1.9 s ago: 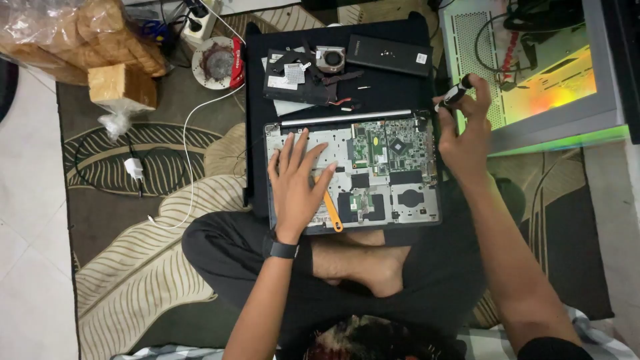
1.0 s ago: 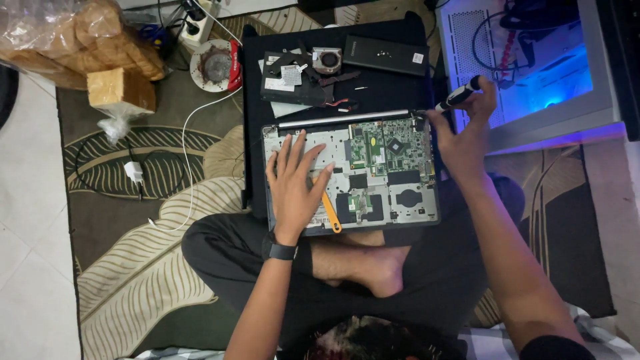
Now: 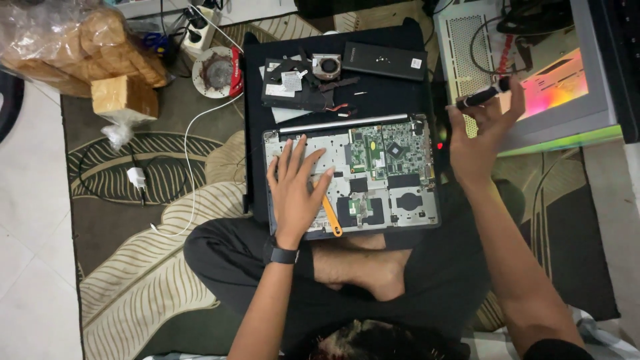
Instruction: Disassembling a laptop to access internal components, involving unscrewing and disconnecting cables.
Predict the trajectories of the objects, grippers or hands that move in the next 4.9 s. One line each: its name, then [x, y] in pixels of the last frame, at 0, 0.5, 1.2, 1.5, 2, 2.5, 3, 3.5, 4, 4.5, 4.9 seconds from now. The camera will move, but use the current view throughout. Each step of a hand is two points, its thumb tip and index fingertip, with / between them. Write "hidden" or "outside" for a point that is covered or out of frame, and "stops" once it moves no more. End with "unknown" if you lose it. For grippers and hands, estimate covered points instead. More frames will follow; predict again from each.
black and white screwdriver: [480, 97] [392, 144] [368, 161] [381, 156] [354, 156] [352, 159] [361, 154] [385, 114] [427, 37] [432, 32] [388, 100]
left hand: [335, 171]/[325, 153] [342, 180]/[333, 162] [340, 184]/[333, 181] [336, 182]/[332, 181] [338, 182]/[333, 185] [340, 185]/[334, 188] [329, 174]/[328, 181] [328, 172]/[328, 156] stops
right hand: [453, 108]/[525, 80] [374, 153]/[391, 130] [358, 169]/[368, 154] [380, 158]/[374, 143] [338, 187]/[334, 176] [341, 190]/[337, 182] [338, 183]/[340, 179] [361, 138]/[363, 142] [399, 56]/[404, 55] [414, 55]/[405, 33] [375, 113]/[417, 74]

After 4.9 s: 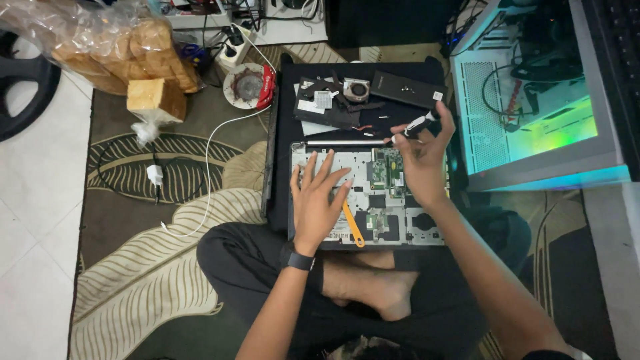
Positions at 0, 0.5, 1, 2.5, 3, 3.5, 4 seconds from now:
black and white screwdriver: [415, 125] [407, 127] [389, 139] [395, 136] stops
right hand: [401, 136]/[444, 104] [394, 135]/[428, 107] [374, 149]/[392, 125] [386, 146]/[408, 120] stops

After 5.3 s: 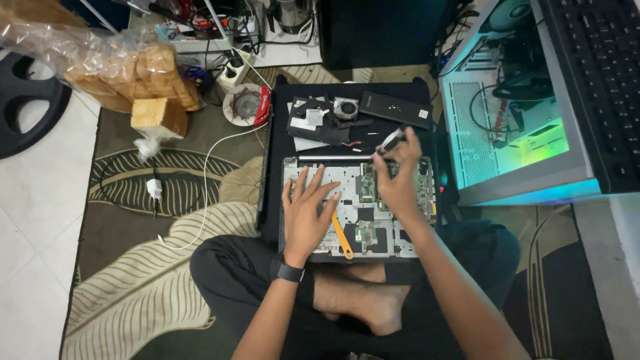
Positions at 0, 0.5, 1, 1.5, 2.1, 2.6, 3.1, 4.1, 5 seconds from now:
black and white screwdriver: [390, 142] [370, 139] [315, 190] [307, 185] [308, 185] [311, 188] [308, 195] [332, 197] [344, 187]
small orange-handled brush: [341, 235] [341, 235] [341, 235] [341, 235] [341, 235] [341, 235] [341, 235] [408, 200] [387, 207]
left hand: [340, 194]/[340, 184] [339, 195]/[338, 180] [318, 190]/[325, 202] [305, 186]/[317, 182] [313, 186]/[313, 207] [313, 186]/[312, 205] [306, 192]/[311, 210] [342, 198]/[328, 212] [354, 197]/[361, 180]
right hand: [378, 155]/[409, 127] [370, 157]/[378, 129] [331, 212]/[333, 183] [357, 208]/[351, 195] [411, 108]/[411, 91] [413, 120]/[418, 110] [376, 246]/[372, 237] [423, 217]/[420, 208] [386, 213]/[376, 209]

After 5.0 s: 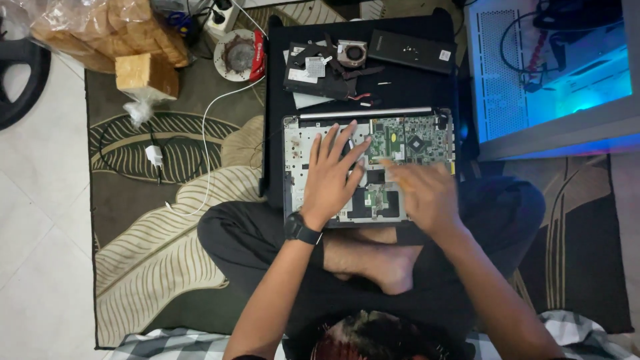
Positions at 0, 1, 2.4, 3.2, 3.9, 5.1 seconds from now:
small orange-handled brush: [400, 170] [429, 145] [436, 115] [451, 161] [444, 173] [394, 131]
right hand: [398, 178]/[388, 172] [428, 146]/[419, 148] [426, 114]/[425, 116] [464, 169]/[460, 171] [452, 170]/[445, 176] [384, 115]/[377, 114]

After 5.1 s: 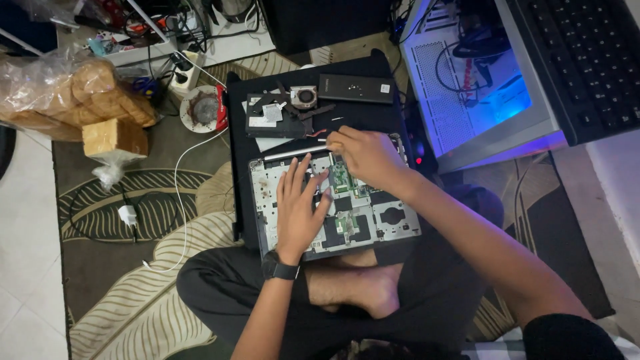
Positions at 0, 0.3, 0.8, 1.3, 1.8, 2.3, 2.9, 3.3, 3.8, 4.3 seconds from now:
small orange-handled brush: [349, 159] [336, 151] [340, 171] [450, 146] [432, 153] [420, 158] [449, 162] [398, 173] [340, 181] [343, 145]
right hand: [337, 146]/[331, 146] [337, 151]/[335, 152] [337, 174]/[334, 176] [439, 146]/[432, 148] [421, 160]/[420, 165] [418, 163]/[420, 166] [452, 151]/[446, 167] [392, 172]/[394, 179] [331, 185]/[340, 192] [333, 149]/[339, 158]

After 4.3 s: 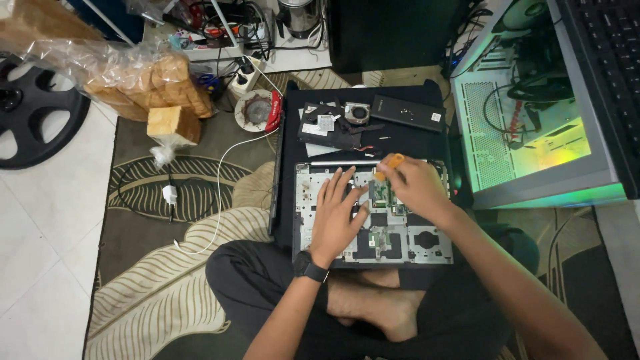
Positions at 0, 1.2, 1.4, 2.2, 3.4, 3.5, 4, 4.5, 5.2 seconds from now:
small orange-handled brush: [390, 164] [421, 167] [454, 169] [451, 216] [447, 217] [449, 224] [453, 222] [422, 206] [517, 161]
green laptop motherboard: [409, 188] [409, 188] [409, 188] [409, 188] [409, 188] [409, 188] [411, 191] [411, 186] [481, 143]
left hand: [367, 203]/[368, 190] [367, 202]/[371, 186] [367, 204]/[371, 188] [369, 203]/[371, 188] [365, 208]/[369, 194] [365, 209]/[369, 194] [364, 208]/[370, 187] [375, 213]/[376, 184] [376, 211]/[366, 176]
right hand: [380, 166]/[383, 176] [412, 168]/[416, 182] [449, 171]/[452, 178] [460, 212]/[459, 222] [421, 234]/[451, 209] [423, 234]/[450, 212] [426, 232]/[450, 215] [417, 214]/[423, 194] [504, 156]/[500, 164]

